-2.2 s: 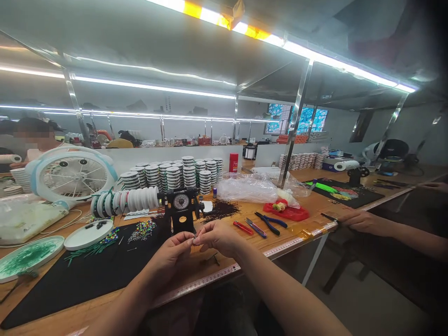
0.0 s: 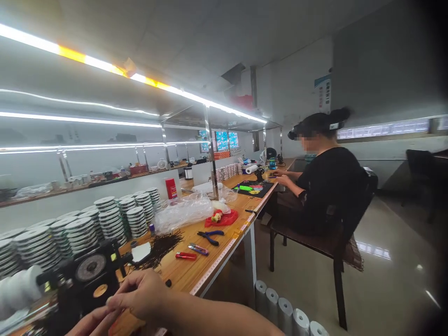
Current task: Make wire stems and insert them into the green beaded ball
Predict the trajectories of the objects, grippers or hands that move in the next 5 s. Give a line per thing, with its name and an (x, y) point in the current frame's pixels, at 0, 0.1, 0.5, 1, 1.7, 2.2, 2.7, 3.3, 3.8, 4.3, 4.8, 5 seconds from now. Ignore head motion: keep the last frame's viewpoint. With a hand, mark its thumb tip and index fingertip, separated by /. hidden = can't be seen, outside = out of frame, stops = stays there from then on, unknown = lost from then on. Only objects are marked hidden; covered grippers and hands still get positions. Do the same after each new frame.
right hand: (107, 302)/(114, 299) (108, 304)/(116, 302) outside outside outside outside outside outside outside outside outside outside

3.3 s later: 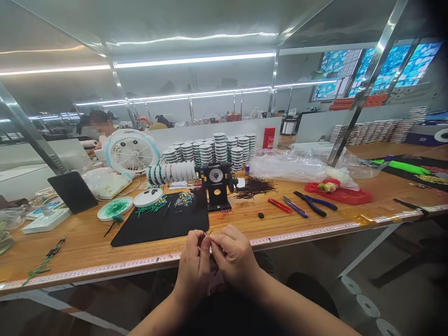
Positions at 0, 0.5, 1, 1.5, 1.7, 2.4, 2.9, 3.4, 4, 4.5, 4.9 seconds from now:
dark cord with green beads: (209, 237) (209, 251) (209, 249) (210, 250) (211, 250) (211, 246) (212, 245) stops
left hand: (206, 240)/(207, 240) (205, 251)/(207, 257) (206, 246)/(207, 257) (213, 239)/(206, 253) (211, 243)/(209, 258) (211, 243)/(210, 257) stops
right hand: (213, 242)/(208, 246) (214, 250)/(210, 256) (213, 248)/(211, 255) (215, 248)/(211, 254) (216, 248)/(212, 255) (216, 245)/(212, 250) (216, 244)/(212, 250) (217, 244)/(213, 253) (218, 246)/(215, 253) stops

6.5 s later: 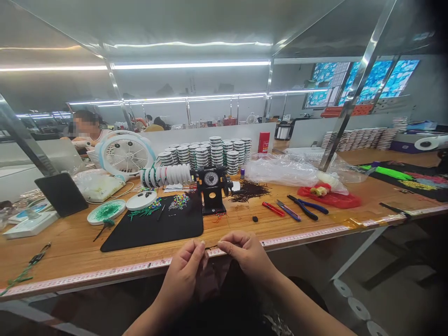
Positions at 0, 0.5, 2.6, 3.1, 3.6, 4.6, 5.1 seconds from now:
dark cord with green beads: (207, 249) (213, 264) (211, 284) hidden hidden (183, 258) (184, 261)
dark blue-handled pliers: (306, 205) (306, 205) (306, 205) (306, 205) (286, 221) (200, 287) (201, 285)
left hand: (205, 243)/(203, 262) (212, 264)/(207, 282) (215, 284)/(210, 299) unknown
right hand: (219, 242)/(220, 251) (215, 268)/(214, 284) (216, 303)/(217, 310) (256, 250)/(254, 246) unknown

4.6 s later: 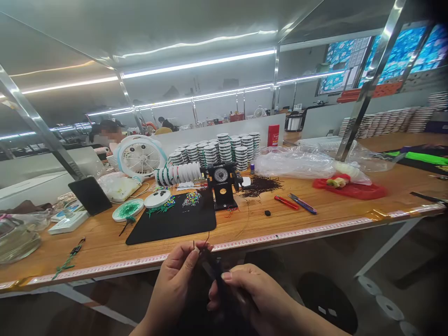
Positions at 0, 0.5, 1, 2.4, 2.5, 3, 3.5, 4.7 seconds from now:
dark cord with green beads: (199, 249) (199, 252) (198, 255) (192, 257) (192, 257) (202, 264) (202, 266) (241, 228)
dark blue-handled pliers: (216, 275) (217, 274) (215, 282) (225, 276) (225, 276) (226, 275) (230, 275) (321, 197)
left hand: (197, 251)/(203, 248) (199, 256)/(202, 265) (196, 259)/(199, 259) (192, 257)/(193, 260) (193, 257)/(194, 261) (202, 264)/(200, 273) (205, 266)/(203, 275) (249, 230)/(239, 229)
right hand: (225, 278)/(214, 298) (221, 278)/(219, 302) (223, 278)/(212, 301) (227, 291)/(225, 306) (227, 288)/(222, 301) (226, 285)/(232, 310) (230, 283)/(240, 306) (317, 197)/(321, 197)

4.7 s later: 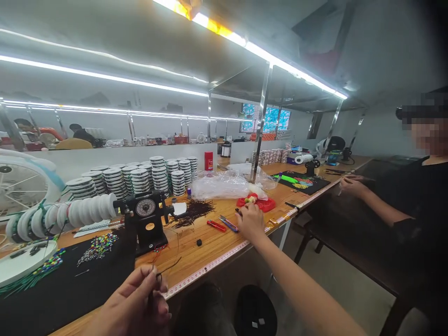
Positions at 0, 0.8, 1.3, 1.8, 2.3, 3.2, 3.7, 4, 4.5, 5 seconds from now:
dark cord with green beads: (158, 275) (188, 241) (191, 242) (208, 268) (210, 319) (221, 296) (220, 295) (220, 296) (221, 299) (225, 300)
purple-blue thread snips: (229, 224) (204, 231) (202, 226) (220, 222) (234, 218) stops
red lighter: (216, 226) (216, 226) (216, 226) (216, 226) (233, 263) hidden hidden (230, 298) (230, 300) (244, 300)
left hand: (166, 277)/(158, 277) (191, 224)/(191, 226) (196, 224)/(196, 224) (211, 259)/(210, 271) (216, 313)/(212, 329) (226, 289)/(223, 288) (225, 288)/(223, 288) (224, 289)/(223, 288) (223, 292)/(224, 291) (231, 296)/(230, 299)
right hand: (237, 215)/(240, 214) (208, 224)/(202, 246) (203, 221)/(199, 238) (217, 217)/(223, 217) (238, 260)/(227, 275) unknown

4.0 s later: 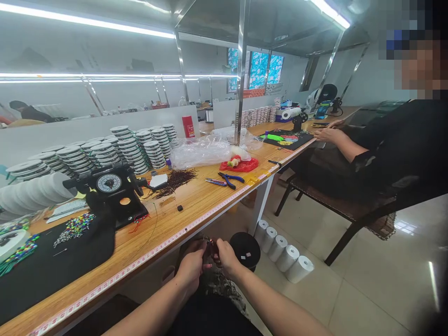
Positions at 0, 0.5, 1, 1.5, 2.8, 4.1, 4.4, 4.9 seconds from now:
dark cord with green beads: (205, 246) (207, 249) (208, 250) (198, 257) (116, 254) (134, 245) (92, 255) (123, 268)
red lighter: (215, 246) (215, 248) (224, 247) (205, 192) (190, 192) stops
left hand: (208, 242)/(208, 241) (208, 244)/(209, 243) (213, 246)/(213, 248) (198, 251)/(198, 257) (81, 274)/(99, 258) (128, 249)/(135, 250) (82, 265)/(86, 271) (114, 271)/(114, 275)
right hand: (215, 239)/(216, 251) (216, 242)/(214, 255) (229, 231)/(223, 255) (208, 193)/(208, 199) (146, 247)/(144, 252) (128, 249)/(138, 253) (123, 231)/(122, 253) (114, 254)/(137, 260)

